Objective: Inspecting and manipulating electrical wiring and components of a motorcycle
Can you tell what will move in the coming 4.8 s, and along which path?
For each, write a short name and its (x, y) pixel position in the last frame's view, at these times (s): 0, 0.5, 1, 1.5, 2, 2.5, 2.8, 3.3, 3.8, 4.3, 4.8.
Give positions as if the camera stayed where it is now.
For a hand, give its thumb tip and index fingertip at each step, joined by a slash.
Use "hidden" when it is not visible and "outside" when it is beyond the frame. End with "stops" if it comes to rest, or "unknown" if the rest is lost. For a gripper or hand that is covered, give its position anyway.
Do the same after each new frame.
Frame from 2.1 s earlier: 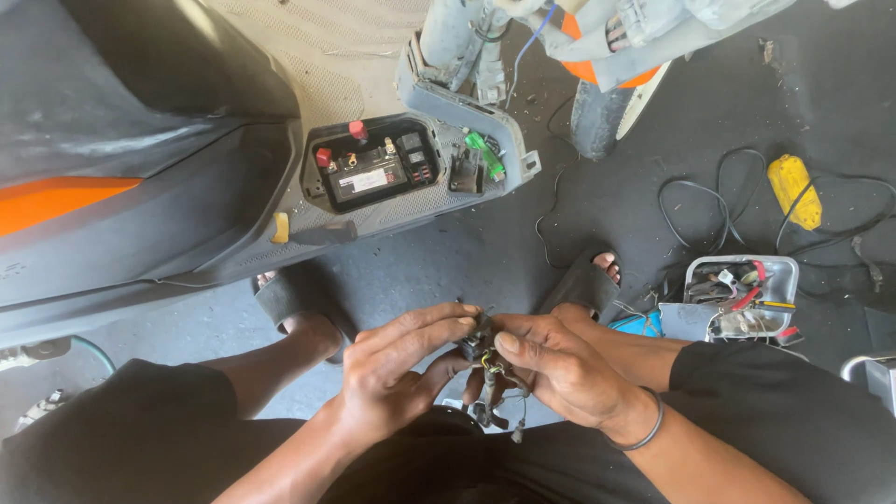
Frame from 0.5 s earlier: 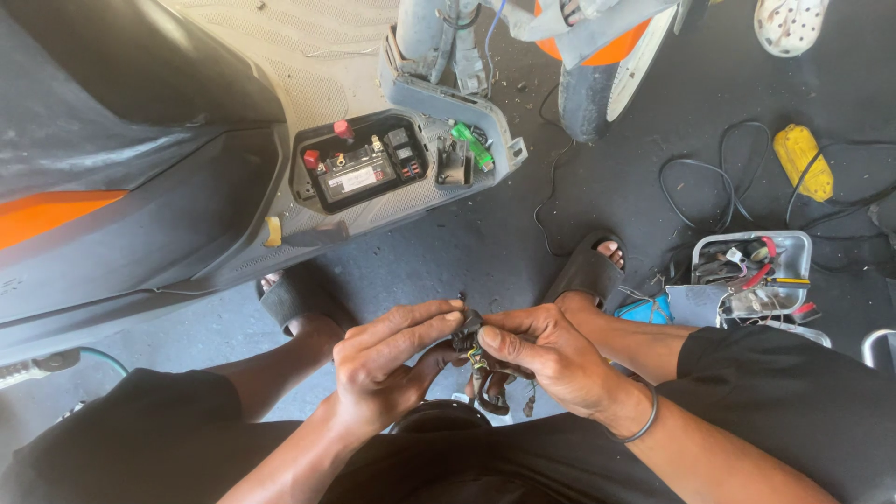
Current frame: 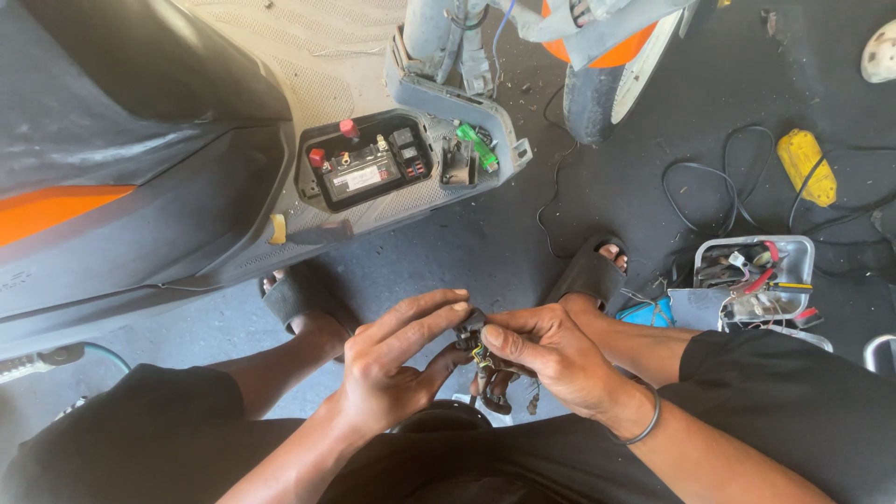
left hand: (474, 349)/(463, 309) (473, 349)/(463, 313) (468, 347)/(458, 307) (478, 347)/(467, 303) (483, 347)/(472, 306) (477, 340)/(474, 309) (477, 345)/(470, 309) (475, 346)/(467, 312) (477, 350)/(461, 313) (466, 332)/(457, 303) (474, 340)/(463, 306)
right hand: (485, 334)/(475, 363) (485, 335)/(470, 359) (482, 331)/(480, 367) (491, 329)/(474, 351) (496, 327)/(473, 345) (494, 329)/(464, 323) (498, 332)/(461, 326) (499, 337)/(467, 345) (501, 338)/(463, 335) (499, 343)/(466, 329) (501, 344)/(465, 323)

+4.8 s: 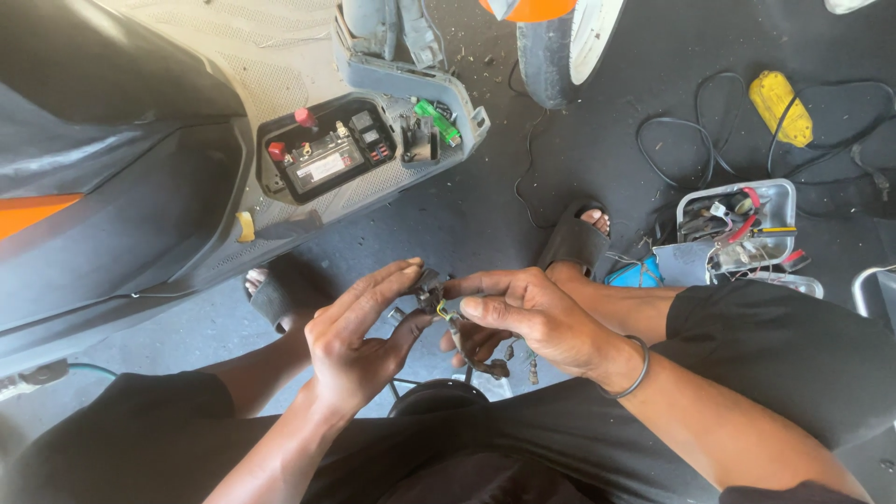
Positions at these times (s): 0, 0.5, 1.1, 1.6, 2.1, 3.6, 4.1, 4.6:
black switch with wire harness: (434, 298) (437, 308) (438, 309) (437, 312) (447, 324) (445, 323) (452, 320) (450, 307)
left hand: (437, 306)/(419, 273) (439, 311)/(426, 281) (439, 315)/(426, 289) (440, 321)/(421, 293) (443, 321)/(433, 299) (439, 325)/(432, 296) (448, 329)/(442, 295) (455, 318)/(438, 280)
right hand: (462, 306)/(430, 292) (461, 310)/(429, 297) (459, 312)/(427, 301) (463, 310)/(432, 307) (459, 318)/(438, 308) (455, 318)/(441, 311) (464, 317)/(449, 314) (474, 318)/(446, 306)

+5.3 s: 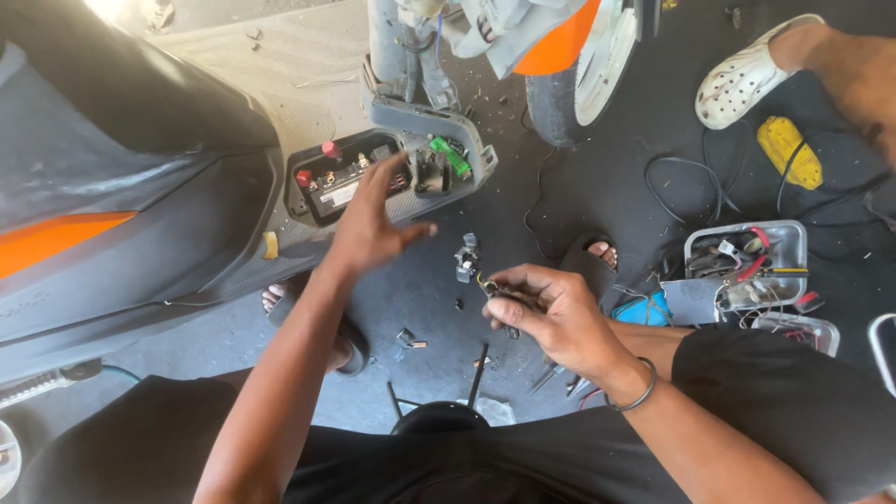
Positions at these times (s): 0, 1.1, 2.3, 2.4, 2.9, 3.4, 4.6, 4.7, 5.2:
black switch with wire harness: (475, 270) (494, 258) (517, 392) (542, 397) (585, 406) (558, 396) (562, 355) (568, 363) (489, 377)
dark gray plastic switch housing: (430, 176) (431, 184) outside outside outside (476, 429) (484, 454) (473, 434) (476, 380)
left hand: (436, 230)/(406, 152) (435, 218)/(421, 148) outside/(395, 449) outside/(411, 453) outside/(476, 431) (431, 352)/(499, 335) (462, 460)/(466, 408) (456, 430)/(456, 390) (474, 386)/(459, 349)
right hand: (492, 308)/(484, 287) (508, 295)/(505, 272) (541, 444)/(534, 419) (542, 457)/(548, 424) (551, 464)/(575, 466) (491, 453)/(556, 471) (546, 410)/(528, 391) (562, 409)/(547, 382) (509, 407)/(508, 385)

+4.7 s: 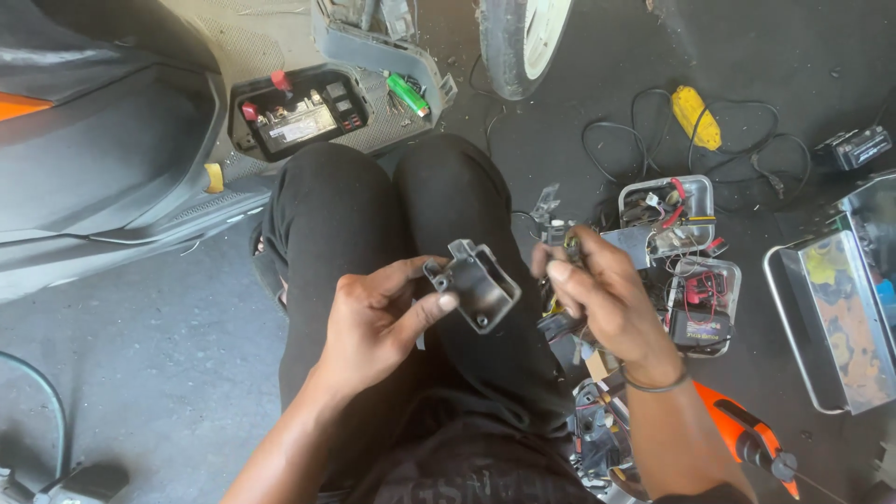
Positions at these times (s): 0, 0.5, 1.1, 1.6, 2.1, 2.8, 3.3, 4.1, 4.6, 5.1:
black switch with wire harness: (554, 231) (479, 257) (484, 257) (526, 308) (508, 327) (518, 336) (517, 331) (516, 327) (532, 338) (571, 318)
dark gray plastic switch housing: (476, 287) (468, 260) (467, 255) (475, 266) (478, 269) (478, 272) (478, 271) (477, 269) (489, 274) (520, 275)
left hand: (452, 304)/(449, 269) (461, 279)/(443, 245) (451, 278)/(441, 244) (459, 291)/(474, 287) (463, 294)/(479, 292) (463, 301)/(480, 303) (463, 300)/(480, 301) (465, 298)/(478, 297) (474, 305)/(480, 297) (518, 310)/(504, 282)
right hand: (553, 270)/(533, 259) (500, 282)/(498, 261) (527, 265)/(505, 246) (549, 314)/(549, 295) (522, 332)/(526, 318) (522, 336)/(527, 322) (524, 332)/(527, 320) (523, 331)/(527, 319) (556, 347)/(540, 330) (586, 332)/(566, 342)

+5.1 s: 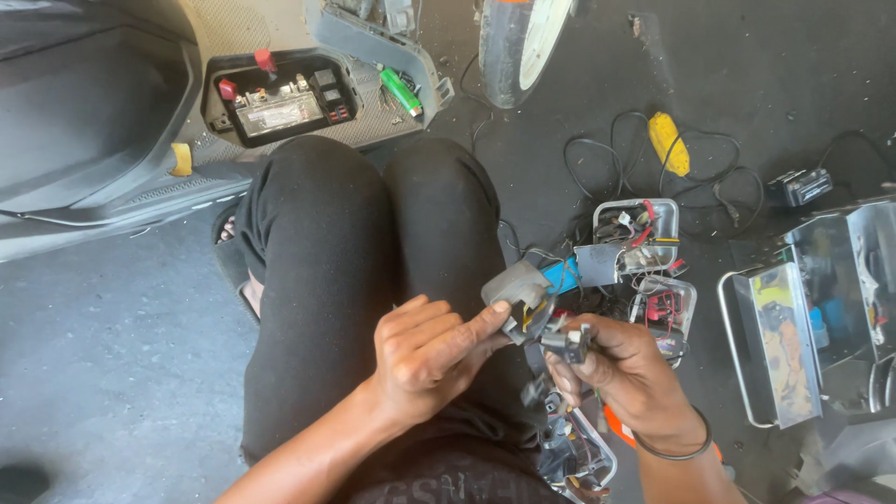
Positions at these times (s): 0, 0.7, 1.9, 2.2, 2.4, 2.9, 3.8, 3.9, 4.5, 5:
black switch with wire harness: (563, 342) (500, 302) (485, 300) (479, 297) (480, 302) (490, 314) (489, 298) (488, 299) (477, 287) (474, 273)
dark gray plastic switch housing: (515, 294) (483, 278) (485, 278) (485, 275) (486, 278) (489, 278) (488, 279) (487, 280) (474, 279) (472, 271)
left hand: (509, 329)/(499, 301) (479, 311)/(470, 286) (467, 308)/(456, 275) (460, 307)/(451, 274) (461, 309)/(453, 274) (474, 316)/(465, 288) (469, 311)/(462, 280) (469, 313)/(461, 281) (451, 306)/(444, 269) (460, 291)/(449, 257)
right hand: (579, 358)/(555, 364) (505, 333)/(490, 353) (498, 321)/(483, 346) (495, 322)/(479, 343) (493, 323)/(479, 339) (497, 329)/(506, 313) (503, 310)/(503, 306) (501, 310)/(501, 312) (485, 302)/(523, 253) (482, 289)/(503, 253)

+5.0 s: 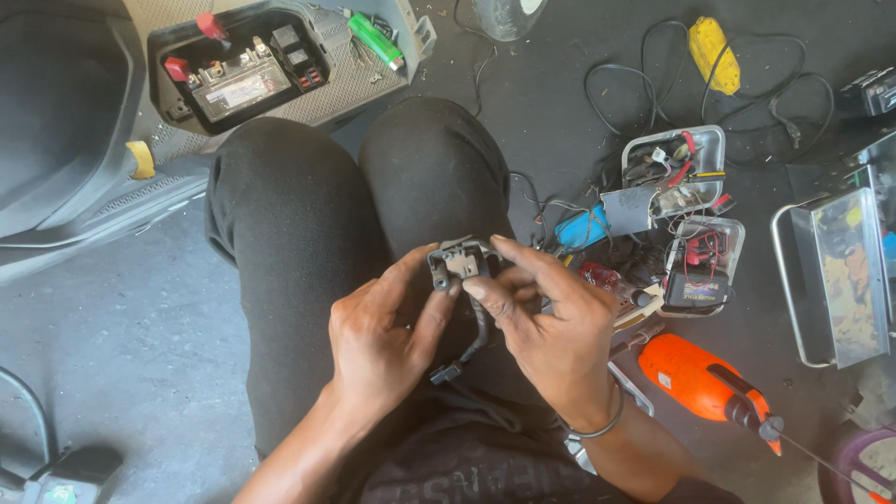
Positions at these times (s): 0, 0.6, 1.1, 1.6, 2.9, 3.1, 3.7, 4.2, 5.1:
black switch with wire harness: (463, 266) (464, 257) (460, 258) (462, 266) (479, 271) (475, 272) (475, 277) (473, 282) (476, 272)
dark gray plastic switch housing: (461, 263) (464, 270) (463, 271) (461, 276) (461, 280) stops
left hand: (449, 287)/(434, 248) (444, 273)/(433, 233) (445, 277)/(429, 231) (440, 282)/(435, 234) (467, 337)/(448, 293) (461, 340)/(445, 292) (462, 342)/(453, 297) (453, 339)/(446, 292) (449, 331)/(407, 275)
right hand: (472, 285)/(495, 241) (503, 258)/(494, 241) (480, 257)/(488, 249) (483, 272)/(478, 248) (490, 278)/(499, 263) (489, 281)/(498, 267) (493, 283)/(495, 267) (491, 289)/(502, 272) (493, 281)/(502, 263)

